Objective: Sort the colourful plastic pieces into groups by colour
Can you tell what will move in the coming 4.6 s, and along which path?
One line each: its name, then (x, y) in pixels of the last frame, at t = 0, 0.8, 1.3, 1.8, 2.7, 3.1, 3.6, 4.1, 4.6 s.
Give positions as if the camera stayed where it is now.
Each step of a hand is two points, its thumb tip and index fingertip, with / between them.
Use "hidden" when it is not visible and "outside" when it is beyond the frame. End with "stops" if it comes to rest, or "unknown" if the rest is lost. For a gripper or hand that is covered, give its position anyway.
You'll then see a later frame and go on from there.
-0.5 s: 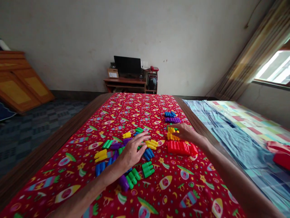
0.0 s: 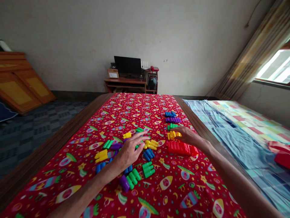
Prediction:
yellow plastic piece: (127, 135) (130, 134) (148, 158) (187, 132) (187, 136) (187, 136) hidden hidden hidden
yellow plastic piece: (148, 144) (148, 144) (148, 144) (148, 144) (149, 143) (150, 141) (180, 129) (179, 133) (180, 133)
left hand: (145, 142)/(150, 141) (131, 135)/(131, 131) (152, 151)/(149, 135) (143, 138)/(145, 137) (146, 147)/(149, 144) (148, 144)/(150, 140) (145, 141)/(148, 142) (140, 139)/(145, 140) (138, 142)/(143, 140)
right hand: (175, 137)/(170, 132) (159, 139)/(156, 140) (152, 160)/(139, 153) (189, 135)/(185, 128) (165, 142)/(159, 141) (154, 149)/(147, 140) (181, 132)/(174, 125) (180, 136)/(173, 129) (164, 141)/(160, 140)

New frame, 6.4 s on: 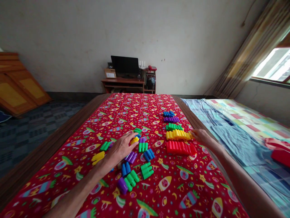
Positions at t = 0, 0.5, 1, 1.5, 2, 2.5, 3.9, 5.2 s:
yellow plastic piece: (189, 134) (190, 130) (177, 129) (184, 127) (184, 128) (180, 131) hidden hidden
yellow plastic piece: (135, 140) (135, 141) (149, 132) (167, 129) (170, 129) (170, 131) hidden hidden
yellow plastic piece: (98, 158) (98, 158) (98, 158) (98, 158) (98, 158) (98, 158) (102, 149) (188, 134)
left hand: (136, 141)/(138, 134) (136, 142)/(138, 135) (152, 134)/(154, 129) (170, 129)/(168, 126) (175, 129)/(170, 129) (172, 135)/(172, 128) (101, 153)/(100, 149) (112, 158)/(116, 156)
right hand: (191, 134)/(192, 138) (193, 128)/(191, 127) (180, 129)/(177, 126) (188, 127)/(186, 124) (188, 128)/(185, 126) (184, 129)/(181, 126) (178, 138)/(173, 137) (190, 134)/(189, 132)

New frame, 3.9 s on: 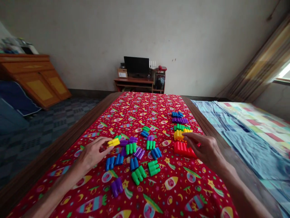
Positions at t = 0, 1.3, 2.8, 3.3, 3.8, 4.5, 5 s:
yellow plastic piece: (114, 142) (197, 136) (200, 135) (199, 138) stops
green plastic piece: (131, 148) (131, 148) (133, 144) (134, 142) (167, 139) (188, 126) (188, 127)
left hand: (114, 146)/(112, 142) (123, 152)/(126, 150) (133, 146)/(134, 143) (134, 145)/(134, 143) (169, 143)/(164, 150) (141, 137)/(145, 136) (144, 135)/(146, 134)
right hand: (187, 139)/(182, 137) (199, 136)/(198, 134) (202, 138)/(201, 140) (204, 136)/(204, 141) (167, 148)/(160, 139) (191, 129)/(186, 126) (191, 120)/(187, 119)

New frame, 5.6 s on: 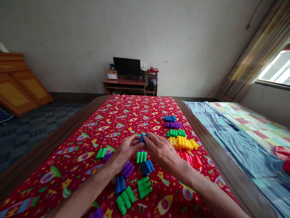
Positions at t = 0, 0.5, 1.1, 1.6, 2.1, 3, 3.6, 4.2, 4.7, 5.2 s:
blue plastic piece: (144, 139) (181, 123) (188, 131) (180, 113) (174, 117) (177, 117) (175, 118) (171, 117) (176, 118) (175, 119)
left hand: (144, 142)/(142, 140) (144, 146)/(145, 145) (136, 153)/(143, 146) (137, 155)/(143, 147) stops
right hand: (146, 148)/(141, 141) (179, 128)/(176, 119) (188, 135)/(185, 130) (178, 116)/(177, 114) (173, 119)/(171, 117) (176, 121)/(175, 120) (176, 121)/(173, 119) (171, 119)/(168, 118) (178, 121)/(176, 122) (176, 119)/(175, 118)

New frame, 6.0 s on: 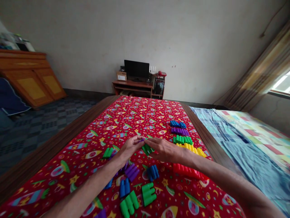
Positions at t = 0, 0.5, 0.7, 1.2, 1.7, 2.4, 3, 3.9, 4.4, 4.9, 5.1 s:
green plastic piece: (147, 148) (174, 132) (194, 132) (195, 142) stops
purple plastic piece: (143, 139) (141, 142) (148, 141) (153, 140) (163, 146) (175, 129) stops
purple plastic piece: hidden hidden hidden hidden hidden (126, 154) (126, 154) (183, 125) (182, 129) stops
purple plastic piece: (115, 157) (115, 157) (115, 157) (115, 157) (115, 157) (115, 157) (116, 158) (118, 149) stops
left hand: (147, 142)/(144, 139) (143, 140)/(141, 137) (151, 140)/(150, 136) (155, 139)/(151, 134) (164, 141)/(159, 134) (122, 137)/(124, 137) (117, 159)/(122, 148) (121, 150)/(125, 142) stops
right hand: (151, 155)/(141, 144) (176, 139)/(169, 131) (195, 136)/(190, 128) (196, 141)/(191, 136) (162, 149)/(154, 141) (175, 131)/(170, 126) (147, 151)/(144, 152) (180, 128)/(180, 127) (184, 130)/(182, 126) (186, 133)/(185, 131) (185, 133)/(186, 131)

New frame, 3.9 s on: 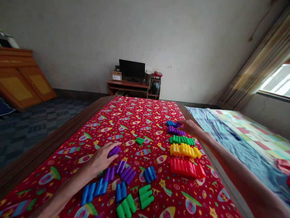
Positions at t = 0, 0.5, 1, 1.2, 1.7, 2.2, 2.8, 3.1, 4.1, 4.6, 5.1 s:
purple plastic piece: (179, 125) (178, 129) (179, 130) stops
purple plastic piece: (114, 151) (115, 152) (115, 152) (114, 152) (115, 152) (115, 153) (115, 152) (126, 150) (188, 132) (185, 132) (185, 132)
left hand: (117, 153)/(121, 144) (116, 154)/(121, 144) (116, 154)/(120, 145) (116, 154)/(120, 145) (116, 154)/(121, 145) (116, 154)/(120, 145) (116, 154)/(121, 144) (128, 153)/(128, 144) (125, 156)/(129, 157) (118, 169)/(125, 161) (140, 167)/(137, 146)
right hand: (177, 128)/(177, 127) (181, 130)/(179, 126) (182, 133)/(182, 131) (181, 132)/(183, 131) (183, 133)/(181, 131) (182, 134)/(180, 132) (185, 132)/(182, 130) (165, 135)/(163, 132) (191, 131)/(187, 132) (186, 126)/(183, 127) (138, 174)/(128, 171)

